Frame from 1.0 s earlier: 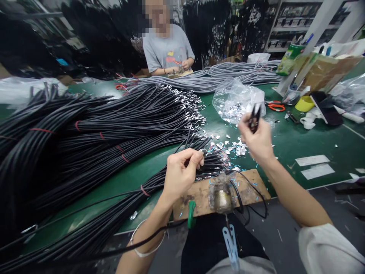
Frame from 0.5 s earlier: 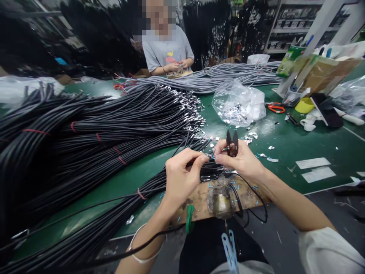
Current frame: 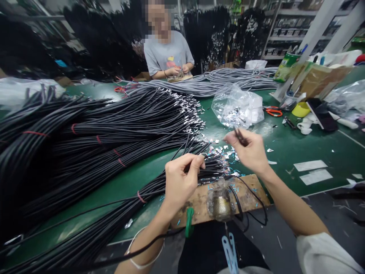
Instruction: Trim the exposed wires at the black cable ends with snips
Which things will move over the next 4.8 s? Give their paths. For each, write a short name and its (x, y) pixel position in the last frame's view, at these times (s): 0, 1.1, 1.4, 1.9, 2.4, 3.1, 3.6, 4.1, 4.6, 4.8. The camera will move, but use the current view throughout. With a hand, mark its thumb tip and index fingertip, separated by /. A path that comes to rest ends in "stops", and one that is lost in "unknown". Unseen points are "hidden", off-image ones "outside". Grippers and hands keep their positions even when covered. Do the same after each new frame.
dark thread snips: (241, 138) (232, 156) (234, 165) (234, 159) (233, 166) (236, 158) (231, 150) (230, 153) (234, 149) (245, 147)
single black cable: (202, 157) (206, 156) (206, 156) (207, 157) (208, 156) (210, 158) (206, 160) (205, 158) (205, 156) (202, 152)
left hand: (203, 156)/(204, 171) (206, 158)/(208, 167) (206, 158)/(208, 166) (207, 160)/(207, 162) (207, 160)/(208, 163) (209, 163)/(210, 165) (204, 162)/(207, 166) (205, 161)/(208, 160) (206, 159)/(208, 152) (197, 149)/(204, 148)
right hand: (229, 134)/(230, 141) (215, 154)/(211, 153) (219, 155)/(214, 152) (218, 158)/(216, 159) (221, 156)/(214, 155) (221, 159)/(218, 159) (214, 161)/(211, 162) (212, 162)/(209, 162) (210, 162)/(213, 160) (217, 152)/(216, 152)

